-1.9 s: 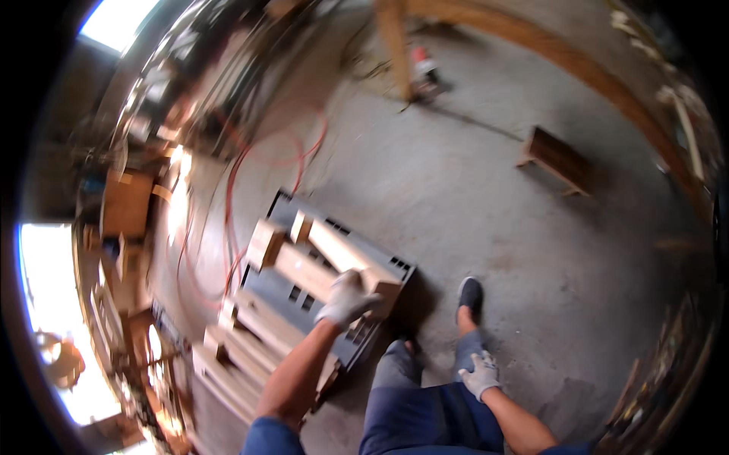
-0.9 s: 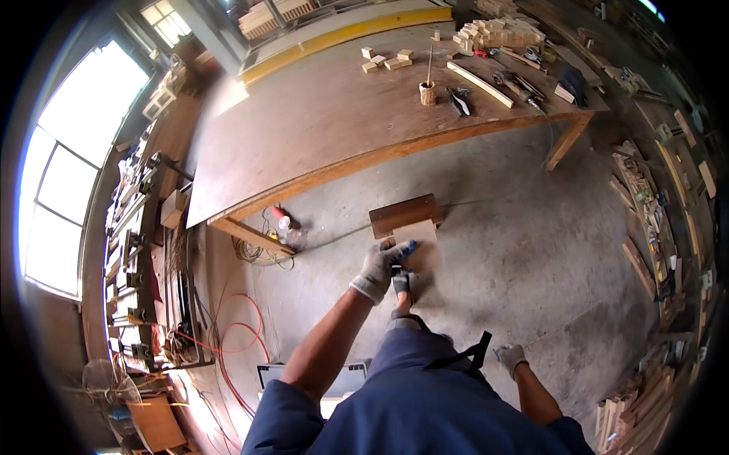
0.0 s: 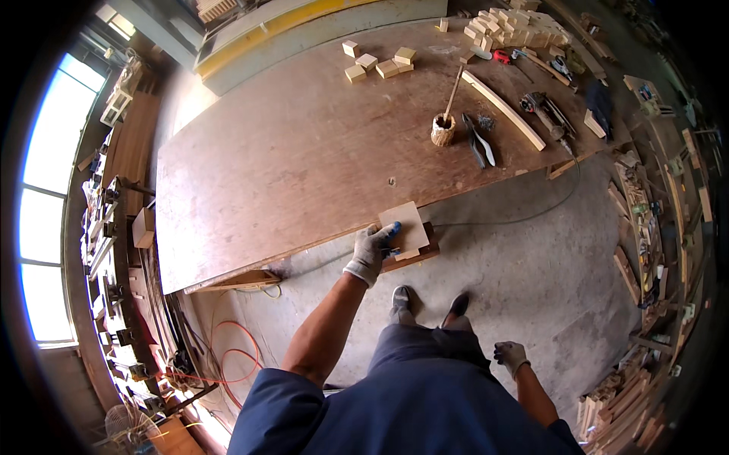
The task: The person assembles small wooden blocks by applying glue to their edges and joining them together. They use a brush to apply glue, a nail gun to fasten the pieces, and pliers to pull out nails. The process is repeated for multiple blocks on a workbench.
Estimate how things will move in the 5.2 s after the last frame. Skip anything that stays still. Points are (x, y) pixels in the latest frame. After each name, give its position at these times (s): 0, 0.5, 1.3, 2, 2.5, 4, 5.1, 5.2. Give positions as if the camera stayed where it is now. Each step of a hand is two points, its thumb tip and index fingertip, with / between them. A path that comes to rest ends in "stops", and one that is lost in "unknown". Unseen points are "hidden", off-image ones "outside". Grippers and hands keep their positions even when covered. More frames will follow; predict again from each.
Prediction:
curved wooden strip: (506, 109) (506, 109) (506, 109) (506, 109) (506, 109) (512, 150) (447, 189) (447, 189)
left hand: (394, 223)/(397, 226) (378, 223)/(371, 227) (413, 225)/(368, 214) (417, 223)/(371, 203) (415, 222)/(371, 206) (425, 231)/(373, 239) stops
right hand: (497, 344)/(494, 347) (519, 278)/(518, 281) (522, 261)/(522, 264) (517, 262)/(518, 267) (517, 254)/(517, 258) (504, 151)/(483, 140) (411, 200)/(393, 196) (412, 200)/(393, 196)

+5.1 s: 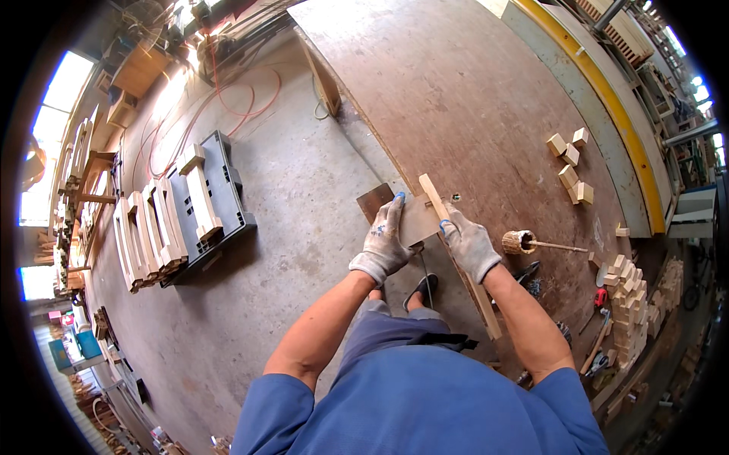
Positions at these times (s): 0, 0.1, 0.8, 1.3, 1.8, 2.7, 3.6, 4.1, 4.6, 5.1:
curved wooden strip: (462, 257) (463, 257) (490, 308) (465, 287) (460, 272) (461, 259) (501, 327) (539, 337) (541, 324) (542, 325)
left hand: (419, 247)/(400, 194) (418, 247)/(400, 195) (421, 241)/(396, 190) (429, 250)/(378, 206) (419, 253)/(398, 191) (423, 250)/(405, 192) (421, 242)/(396, 184) (395, 249)/(403, 184) (414, 246)/(391, 192) (415, 246)/(403, 188)
right hand: (445, 222)/(445, 204) (445, 222)/(445, 203) (477, 278)/(480, 259) (451, 248)/(446, 232) (443, 230)/(440, 218) (442, 218)/(445, 203) (493, 303)/(495, 289) (543, 317)/(549, 316) (544, 312)/(554, 308) (544, 313)/(569, 305)

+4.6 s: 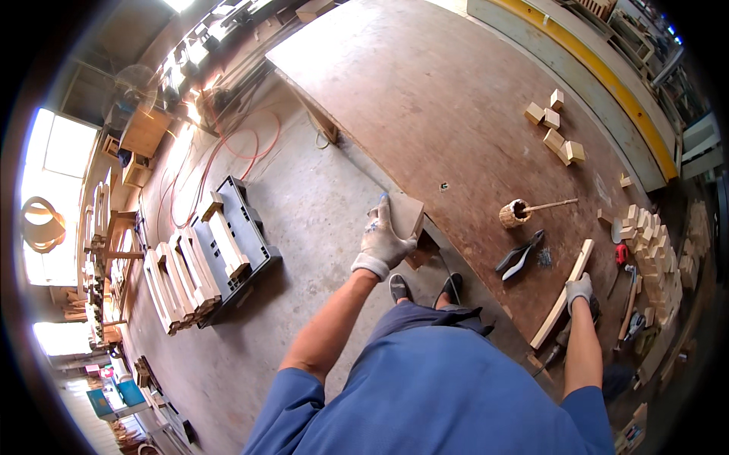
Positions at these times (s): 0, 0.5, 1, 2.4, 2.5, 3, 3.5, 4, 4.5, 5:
small square wooden block: hidden hidden hidden (576, 243) (566, 251) (484, 263) (479, 254) (482, 238) (489, 226) (487, 228)
wooden glue brush stick: (550, 205) (550, 205) (550, 205) (550, 205) (550, 205) (550, 205) (551, 205) (549, 208) (562, 210) (564, 214)
left hand: (413, 239)/(381, 195) (413, 238)/(390, 188) (415, 244)/(385, 199) (479, 278)/(481, 257) (487, 276)/(487, 256) (479, 270)/(482, 260) (475, 256)/(474, 248) (471, 237)/(477, 235) (473, 223)/(485, 224) (469, 223)/(486, 225)
right hand: (567, 284)/(577, 278) (565, 284)/(589, 270) (568, 251)/(592, 238) (592, 252)/(571, 242) (583, 259)/(560, 250) (498, 271)/(495, 260) (531, 209)/(532, 206) (536, 208)/(534, 211) (565, 206)/(557, 210) (573, 209)/(561, 212)

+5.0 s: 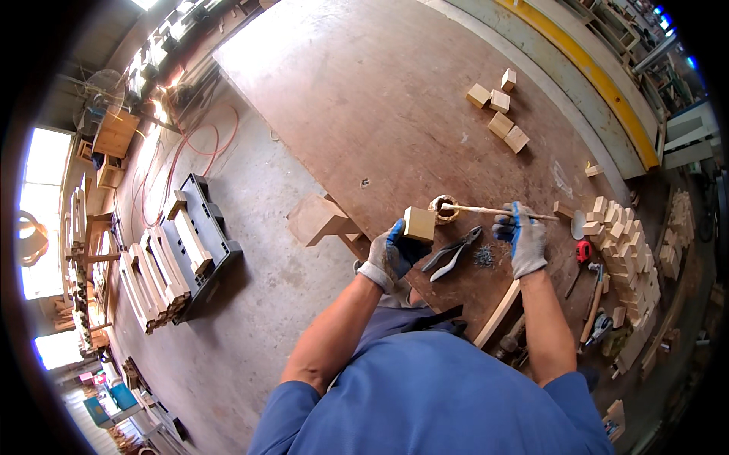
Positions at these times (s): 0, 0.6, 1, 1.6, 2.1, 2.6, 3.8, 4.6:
wooden glue brush stick: (499, 213) (487, 221) (487, 221) (484, 237) (477, 236) (479, 236) (482, 238) (481, 244)
left hand: (398, 220)/(419, 220) (405, 217)/(427, 219) (400, 218)/(424, 218) (392, 215)/(417, 215) (394, 215)/(418, 215) (392, 215)/(418, 214) (390, 216)/(414, 214) (383, 216)/(408, 213)
right hand: (517, 204)/(505, 207) (509, 213)/(495, 214) (506, 216)/(494, 215) (497, 239)/(488, 235) (489, 238)/(479, 234) (492, 238)/(482, 234) (492, 239)/(484, 235) (489, 245)/(481, 242)

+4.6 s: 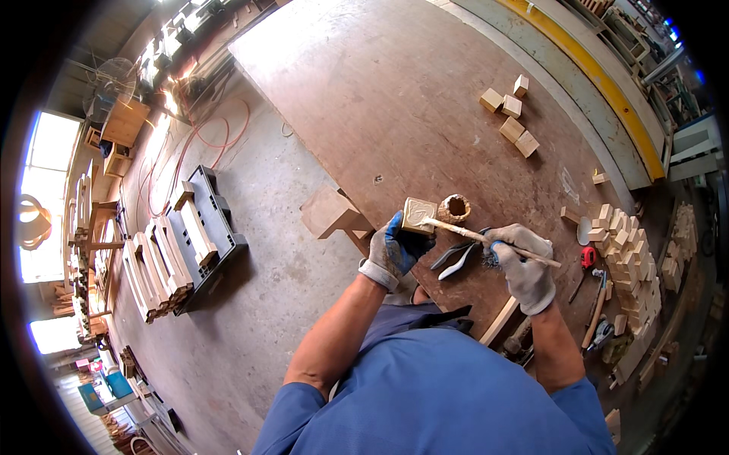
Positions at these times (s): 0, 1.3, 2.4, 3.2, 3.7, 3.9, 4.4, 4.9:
small square wooden block: (420, 216) (403, 242) (321, 207) stops
wooden glue brush stick: (492, 241) (492, 206) stops
left hand: (395, 212)/(420, 211) (380, 238)/(397, 228) (329, 223)/(313, 192) (331, 223)/(316, 193) (332, 223)/(316, 194) (336, 222)/(315, 189) (365, 274)/(328, 253) (356, 282)/(342, 261)
right hand: (499, 243)/(492, 240) (487, 203)/(485, 205) (475, 296)/(491, 269) (475, 296)/(491, 269) (475, 296)/(491, 269) (475, 294)/(492, 267) (489, 281)/(496, 255) (485, 280)/(499, 257)

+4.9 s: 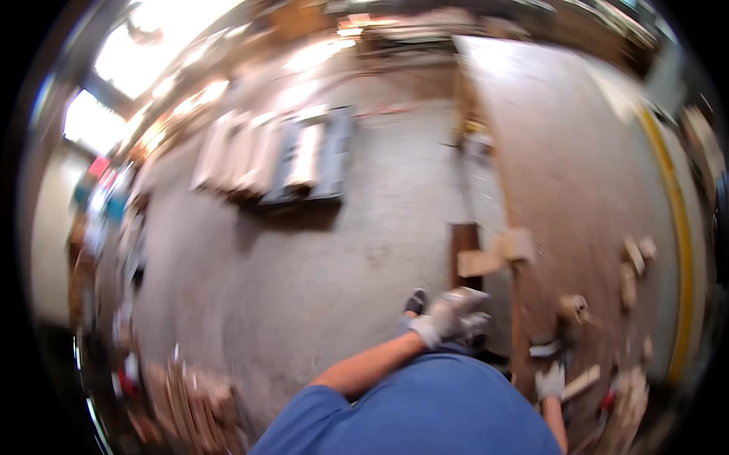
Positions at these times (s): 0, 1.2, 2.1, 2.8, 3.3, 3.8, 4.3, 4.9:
pneumatic nail gun: hidden (554, 427) (600, 300) (599, 296) (599, 295) (604, 293) stops
left hand: (483, 320)/(485, 297) (492, 256)/(501, 236) (500, 266)/(511, 240) stops
right hand: (537, 374)/(556, 362) (536, 424)/(548, 430) (499, 345)/(504, 340) (495, 342)/(504, 333) (494, 340)/(502, 331) (497, 339)/(506, 330) stops

